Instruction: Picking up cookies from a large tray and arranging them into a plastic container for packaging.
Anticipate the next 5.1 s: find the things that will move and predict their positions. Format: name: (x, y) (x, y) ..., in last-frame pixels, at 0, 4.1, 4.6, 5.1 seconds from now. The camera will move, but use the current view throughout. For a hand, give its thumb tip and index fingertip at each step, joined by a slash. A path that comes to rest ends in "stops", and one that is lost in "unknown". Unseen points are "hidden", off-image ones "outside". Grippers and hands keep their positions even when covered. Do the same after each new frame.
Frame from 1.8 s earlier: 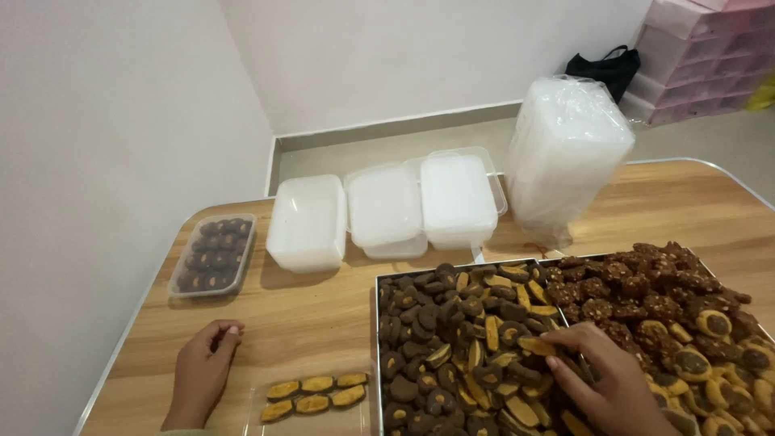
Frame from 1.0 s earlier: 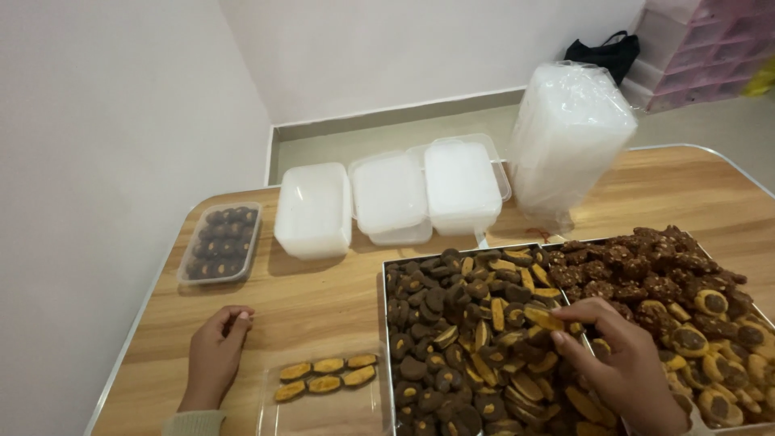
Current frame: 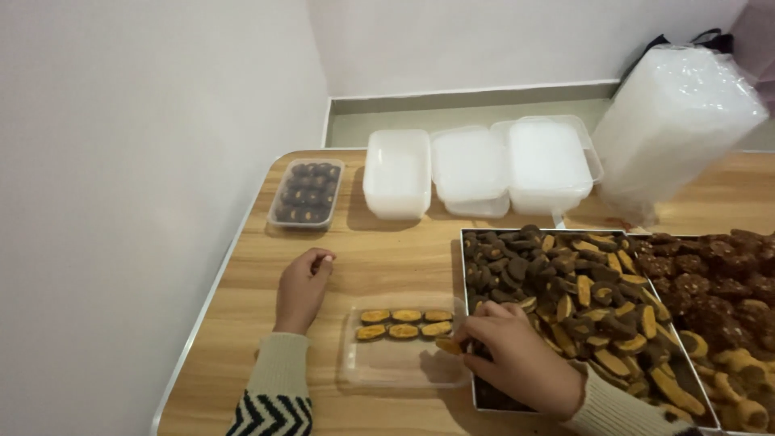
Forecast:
right hand: (462, 362)/(460, 347) (583, 302)/(581, 289) (584, 302)/(579, 284) (592, 297)/(582, 286)

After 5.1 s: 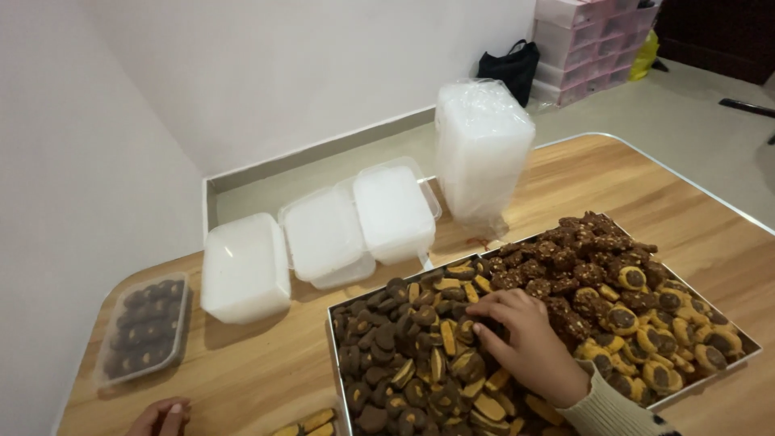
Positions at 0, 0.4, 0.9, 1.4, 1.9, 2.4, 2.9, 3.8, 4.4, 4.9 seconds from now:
oval yellow-topped chocolate cookie: hidden hidden hidden hidden (498, 381) (507, 376) (513, 376) (489, 355) (475, 353) outside
right hand: (473, 326)/(465, 316) (480, 326)/(473, 322) (488, 385)/(490, 380) (490, 398)/(486, 389) (489, 397)/(494, 391) (501, 404)/(498, 376) (503, 396)/(506, 379) (483, 373)/(470, 340) (472, 371)/(463, 338) outside

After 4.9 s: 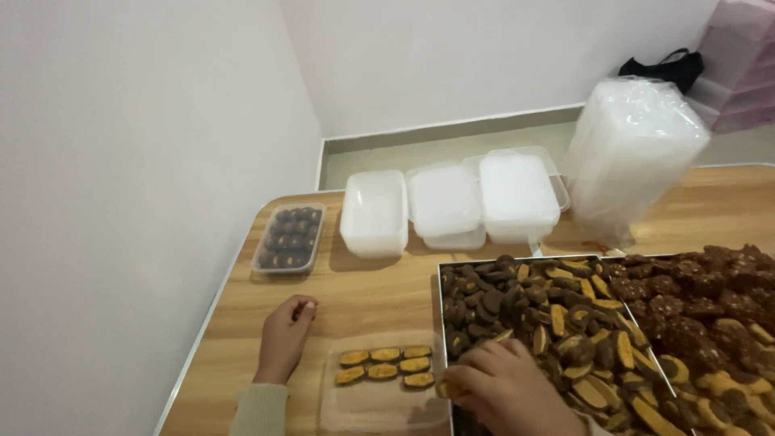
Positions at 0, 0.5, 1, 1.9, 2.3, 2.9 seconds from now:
oval yellow-topped chocolate cookie: (452, 389) (387, 395) (378, 392) (382, 385) stops
right hand: (458, 397)/(445, 377) (389, 401)/(390, 386) (387, 387)/(390, 382) (552, 327)/(557, 327) (608, 319)/(605, 318) (608, 326)/(588, 314)

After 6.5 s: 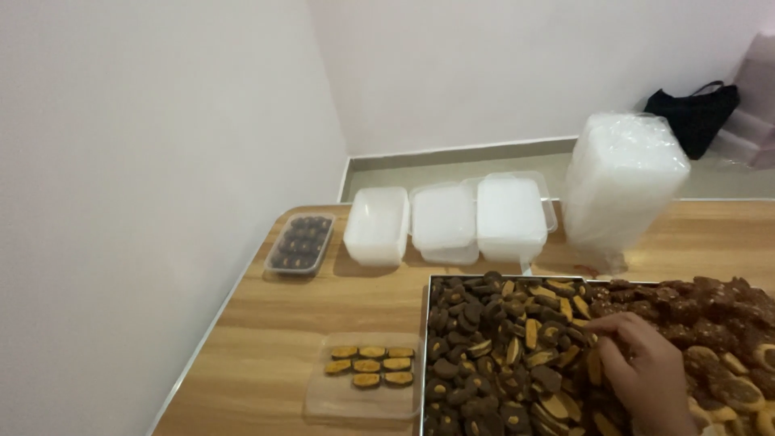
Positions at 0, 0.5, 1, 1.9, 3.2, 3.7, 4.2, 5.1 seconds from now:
right hand: (604, 337)/(585, 332) (605, 342)/(586, 334) (597, 340)/(583, 334) (551, 368)/(531, 353) (545, 369)/(533, 361) stops

